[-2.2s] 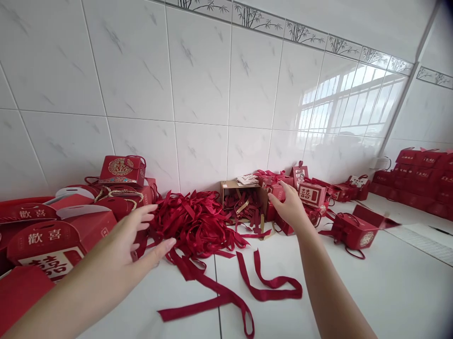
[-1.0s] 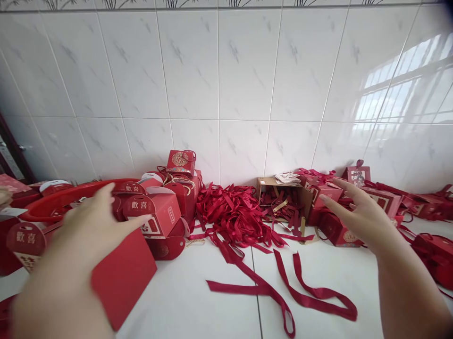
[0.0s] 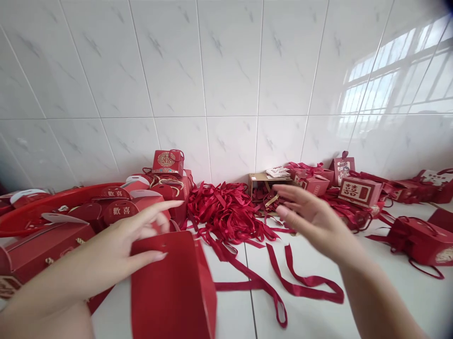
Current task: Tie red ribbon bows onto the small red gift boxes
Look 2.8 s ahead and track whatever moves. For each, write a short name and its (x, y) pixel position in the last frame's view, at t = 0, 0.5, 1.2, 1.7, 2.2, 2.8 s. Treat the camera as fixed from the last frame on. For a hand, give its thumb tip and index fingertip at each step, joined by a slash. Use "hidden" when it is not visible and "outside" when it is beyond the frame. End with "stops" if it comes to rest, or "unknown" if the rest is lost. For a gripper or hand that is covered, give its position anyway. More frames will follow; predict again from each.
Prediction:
plain red gift box: (173, 287) (255, 252) (229, 209) (205, 204) (202, 206) (234, 235)
white wedding couple card: hidden hidden hidden (274, 172) (274, 151) (250, 204)
left hand: (168, 238)/(166, 206) (232, 219)/(232, 205) (220, 174)/(219, 180) (190, 168)/(191, 169) (190, 167)/(189, 183) (232, 179)/(229, 183)
right hand: (277, 212)/(273, 187) (264, 213)/(263, 207) (275, 177)/(267, 180) (268, 177)/(272, 172) (271, 159)/(284, 147) (264, 186)/(268, 182)

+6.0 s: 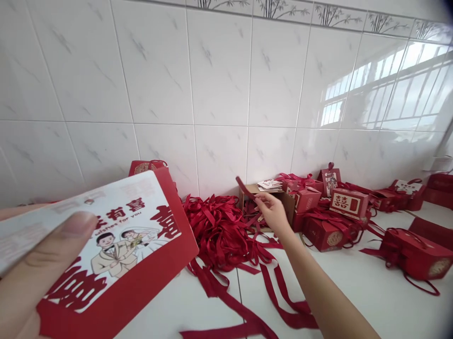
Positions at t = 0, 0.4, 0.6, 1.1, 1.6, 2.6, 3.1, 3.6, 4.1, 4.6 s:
plain red gift box: hidden (193, 271) (226, 279) (218, 249) (222, 253) (268, 285) (272, 282) (286, 280) (283, 280) (282, 277)
white wedding couple card: hidden (197, 235) (237, 239) (237, 235) (240, 238) (272, 243) (266, 264) (286, 271) (290, 278) (288, 285)
red handle strap: (246, 190) (254, 260) (221, 310) (231, 293) (244, 296) (241, 192) (237, 233) (245, 261) (245, 290) (242, 328)
right hand: (257, 199)/(254, 200) (281, 221)/(271, 223) (274, 235)/(259, 246) (268, 237)/(254, 239) (271, 241)/(261, 243) (276, 219)/(294, 220) (267, 249)/(293, 241) (281, 277)/(303, 264) (283, 293)/(310, 276) (300, 335)/(324, 310)

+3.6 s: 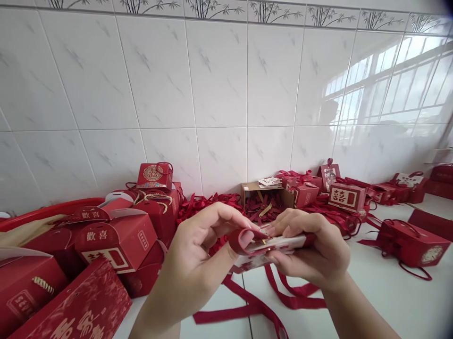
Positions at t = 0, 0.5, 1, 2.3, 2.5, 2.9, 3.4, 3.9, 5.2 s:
plain red gift box: (273, 252) (270, 253) (267, 247) (264, 314) (275, 315) (254, 295) (252, 263) (261, 265) (267, 262)
white wedding couple card: (273, 246) (275, 251) (270, 252) (273, 290) (277, 296) (272, 276) (257, 252) (264, 255) (276, 254)
red handle strap: (241, 239) (240, 259) (236, 280) (247, 274) (242, 290) (243, 243) (219, 256) (229, 263) (239, 275)
left hand: (252, 232)/(253, 233) (249, 247)/(253, 251) (250, 271)/(257, 275) (257, 265)/(278, 265) (262, 269)/(281, 275) (235, 249)/(241, 210) (211, 240)/(232, 231) (247, 255)/(261, 246) (255, 273)/(270, 265)
right hand: (269, 251)/(286, 240) (270, 263)/(290, 248) (279, 285)/(296, 268) (278, 271)/(274, 241) (284, 284)/(268, 247) (271, 252)/(281, 230) (266, 268)/(283, 251) (261, 270)/(277, 252) (271, 274)/(287, 252)

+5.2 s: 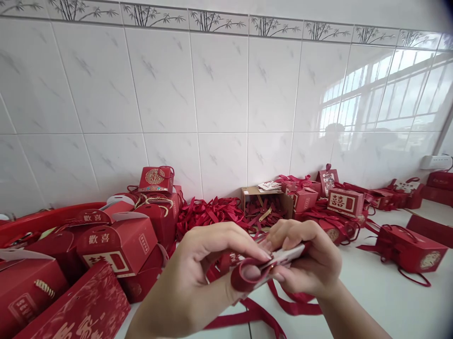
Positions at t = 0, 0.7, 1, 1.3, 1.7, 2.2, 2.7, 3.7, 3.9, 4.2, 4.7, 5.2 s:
plain red gift box: (269, 264) (277, 248) (257, 238) (237, 213) (246, 217) (250, 233) (245, 239) (284, 184) (329, 181) stops
white wedding couple card: (277, 256) (289, 242) (268, 228) (251, 214) (259, 216) (260, 219) (258, 242) (295, 173) (325, 179) stops
red handle strap: (242, 277) (262, 254) (250, 253) (250, 251) (252, 249) (249, 248) (247, 233) hidden hidden hidden hidden hidden
long red ribbon: (255, 313) (255, 313) (255, 313) (255, 313) (255, 313) (255, 313) (255, 313) (255, 313) (255, 313) (255, 313) (255, 313) (261, 302)
left hand: (258, 275)/(272, 266) (271, 255)/(278, 246) (252, 242)/(266, 246) (248, 236)/(267, 243) (247, 236)/(264, 240) (248, 240)/(262, 240) (249, 232)/(252, 227) (232, 210)/(206, 184) (234, 211)/(211, 184) (232, 211)/(212, 187) (202, 203)/(186, 190) (208, 219)/(205, 203)
right hand: (273, 276)/(288, 255) (280, 249)/(300, 240) (270, 244)/(284, 232) (269, 233)/(262, 223) (270, 231)/(269, 233) (270, 233)/(269, 235) (265, 228)/(262, 226) (298, 185)/(295, 187) (300, 184)/(301, 181) (287, 191)/(287, 183) (256, 232)/(254, 230) (239, 299)/(248, 288)

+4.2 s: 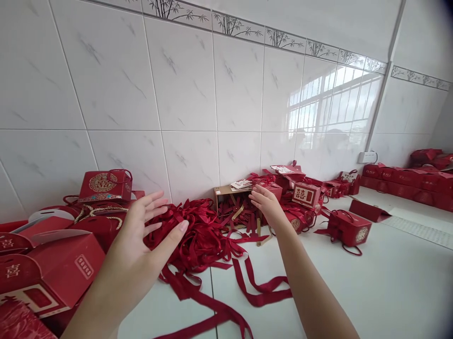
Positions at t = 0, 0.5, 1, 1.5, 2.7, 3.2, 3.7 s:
long red ribbon: (221, 312) (221, 312) (221, 311) (210, 293) (244, 233) (265, 270) hidden
red floral gift box: (21, 322) (21, 322) (21, 322) (21, 322) (21, 322) outside outside
left hand: (185, 220)/(165, 194) (153, 214)/(136, 200) (161, 231)/(160, 212) (194, 241)/(182, 266) (142, 242)/(136, 251) outside (31, 325)/(40, 319)
right hand: (252, 192)/(253, 183) (223, 236)/(222, 233) (204, 311)/(214, 297) (203, 254)/(212, 263) unknown

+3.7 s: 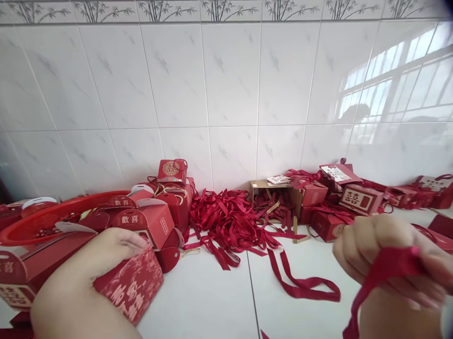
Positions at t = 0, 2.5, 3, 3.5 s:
red floral gift box: (131, 282) hidden hidden (215, 219)
gold handle strap: hidden (273, 205) (271, 186) (315, 193)

